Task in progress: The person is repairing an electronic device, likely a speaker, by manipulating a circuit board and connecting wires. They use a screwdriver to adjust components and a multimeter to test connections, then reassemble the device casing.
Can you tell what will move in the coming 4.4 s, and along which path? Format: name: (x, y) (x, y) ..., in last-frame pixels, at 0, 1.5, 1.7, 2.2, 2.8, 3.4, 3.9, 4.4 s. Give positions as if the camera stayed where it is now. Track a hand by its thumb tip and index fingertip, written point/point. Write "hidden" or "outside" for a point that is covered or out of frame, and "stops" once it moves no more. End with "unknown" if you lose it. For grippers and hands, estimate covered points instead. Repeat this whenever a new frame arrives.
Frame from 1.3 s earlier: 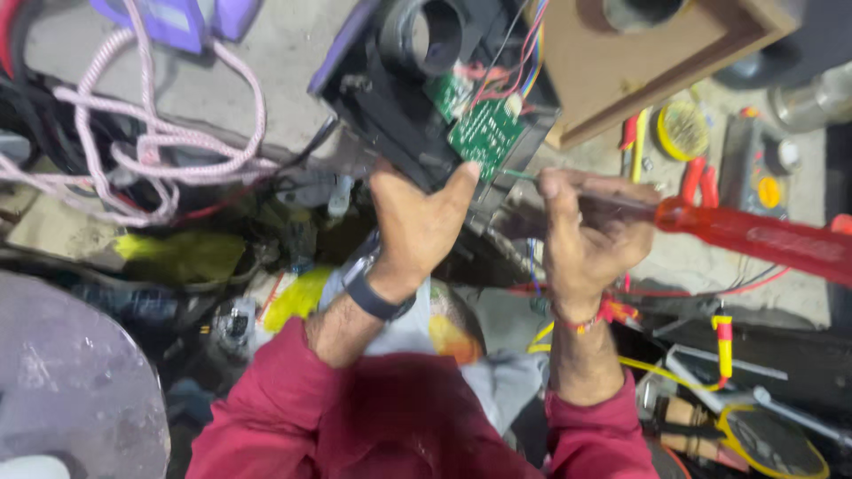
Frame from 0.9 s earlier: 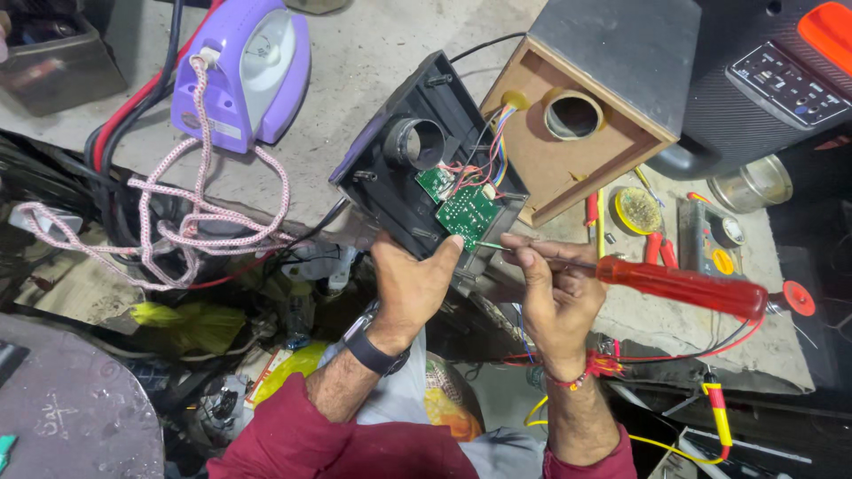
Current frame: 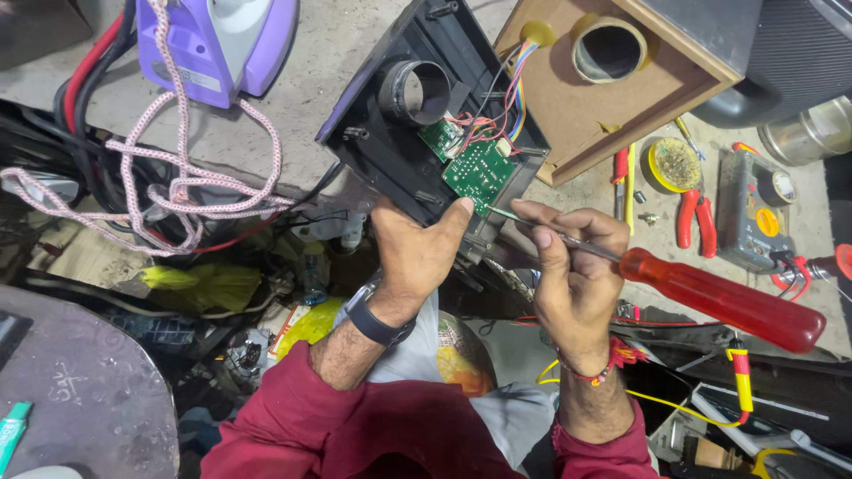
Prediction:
red-handled screwdriver: (652, 270) (674, 225) (663, 243) (655, 263) (600, 187) (601, 170) stops
black speaker front panel with circuit board: (433, 120) (433, 165) (433, 161) (429, 179) (447, 172) (475, 155) (463, 131) (457, 127)
left hand: (465, 199)/(455, 186) (467, 218)/(445, 203) (470, 213)/(448, 195) (467, 233)/(442, 218) (471, 248)/(446, 197) (494, 224)/(449, 153) (461, 230)/(447, 166) (455, 208)/(451, 150)
right hand: (543, 231)/(564, 219) (553, 218)/(572, 214) (546, 227)/(555, 221) (534, 248)/(551, 247) (615, 236)/(638, 232) (720, 240)/(728, 237) (744, 225)/(752, 215) (597, 201)/(606, 195)

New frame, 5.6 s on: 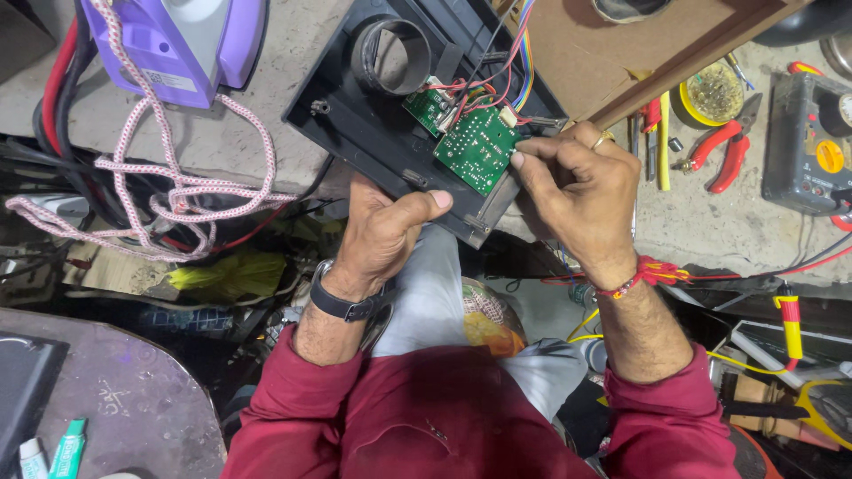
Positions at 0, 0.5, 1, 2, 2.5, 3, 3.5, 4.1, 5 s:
red-handled screwdriver: (634, 122) (634, 122) (634, 122) (634, 122) (634, 122) (619, 121) (756, 71) (755, 100) (739, 124)
black speaker front panel with circuit board: (426, 104) (422, 107) (442, 100) (427, 93) (405, 96) (413, 107) (426, 106) (428, 107) (422, 102)
tiny metal screw: (513, 150) (512, 152) (527, 141) (516, 132) hidden hidden hidden hidden hidden
left hand: (442, 201)/(439, 139) (437, 209)/(437, 142) (441, 203)/(429, 119) (434, 197)/(423, 120) (430, 205)/(420, 138) (426, 216)/(406, 147) (440, 210)/(430, 161) (443, 208)/(430, 146) (438, 206)/(423, 136)
right hand: (521, 160)/(526, 144) (514, 160)/(523, 154) (533, 149)/(540, 139) (525, 137)/(532, 129) (508, 132)/(526, 136) (620, 146)/(623, 159) (717, 130)/(704, 154) (620, 114)/(655, 112) (576, 120)/(613, 119)

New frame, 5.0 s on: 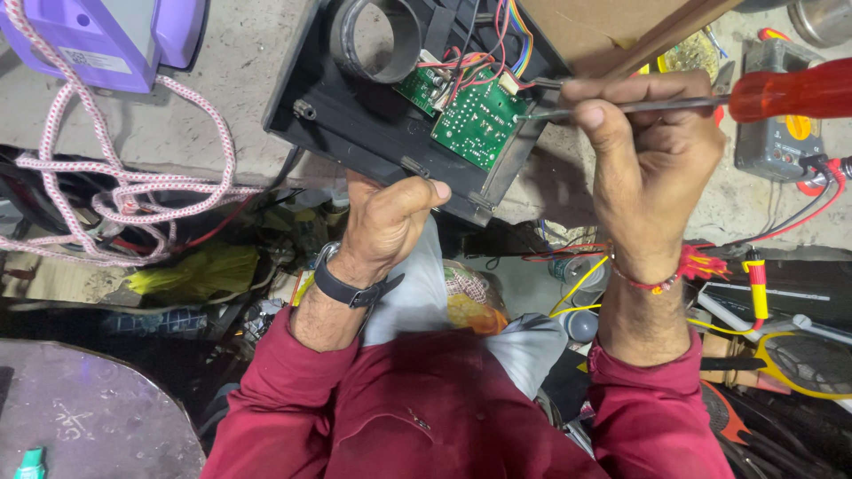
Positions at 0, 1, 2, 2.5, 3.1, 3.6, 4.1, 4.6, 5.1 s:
red-handled screwdriver: (739, 97) (716, 113) (725, 134) (641, 117) (627, 134) stops
black speaker front panel with circuit board: (415, 82) (416, 82) (413, 101) (415, 119) (437, 128) (427, 126) (590, 135) (597, 135) (595, 122)
left hand: (437, 194)/(418, 120) (439, 192)/(424, 129) (436, 208)/(428, 159) (443, 222)/(433, 174) (462, 224)/(452, 180) (455, 225)/(450, 183) (540, 339)/(466, 197) (486, 173)/(464, 99) (480, 165)/(461, 97)
right hand: (587, 100)/(625, 97) (565, 105)/(601, 100) (574, 121)/(589, 129) (616, 160)/(639, 141) (532, 159)/(542, 154) (532, 155)/(546, 143) (564, 228)/(597, 200) (606, 233)/(599, 173) (589, 209)/(613, 165)

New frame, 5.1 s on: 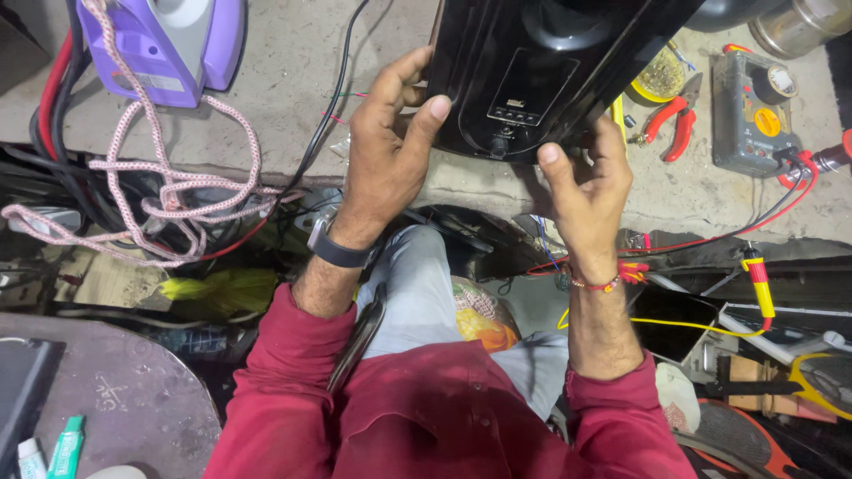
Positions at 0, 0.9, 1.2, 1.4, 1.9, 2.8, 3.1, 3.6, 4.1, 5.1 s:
black speaker front panel with circuit board: (539, 64) (539, 42) (542, 25) (543, 13) (585, 92) (590, 57) (587, 51) (608, 35) (589, 40) (524, 2)
wooden speaker cabinet: hidden outside outside outside outside outside outside hidden hidden (442, 6)
small black knob: (628, 121) (628, 121) (628, 121) (628, 121) hidden hidden hidden hidden hidden (537, 119)
left hand: (446, 105)/(427, 50) (466, 45)/outside outside outside (516, 76)/(489, 9) (523, 21)/outside (530, 13)/outside (549, 19)/outside (530, 27)/outside outside
right hand: (546, 146)/(566, 111) (584, 95)/(630, 53) (601, 80)/(635, 39) (606, 73)/(633, 34) (655, 125)/(623, 93) (669, 72)/(647, 31) (656, 77)/(643, 38) (692, 51)/(689, 13) (648, 108)/(651, 94) (536, 117)/(547, 109)

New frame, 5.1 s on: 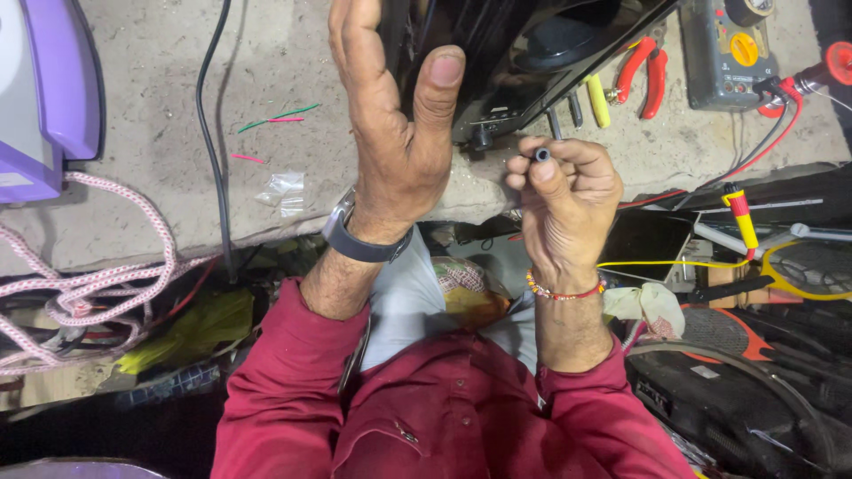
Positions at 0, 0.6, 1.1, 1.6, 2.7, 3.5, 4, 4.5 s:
black speaker front panel with circuit board: (526, 53) (485, 43) (469, 41) (460, 36) (443, 27) hidden hidden hidden
wooden speaker cabinet: (406, 47) (378, 26) (367, 29) (359, 24) (339, 22) hidden hidden hidden
small black knob: (542, 156) (465, 130) (452, 126) (446, 123) (431, 115) hidden hidden hidden
left hand: (453, 62)/outside (424, 55)/outside (420, 56)/outside (414, 54)/outside (393, 55)/outside (455, 305)/(440, 304) (306, 424)/(302, 430) (259, 325)/(246, 345)
right hand: (546, 164)/(556, 149) (466, 151)/(474, 140) (453, 148)/(451, 139) (443, 142)/(450, 138) (429, 141)/(466, 124) unknown

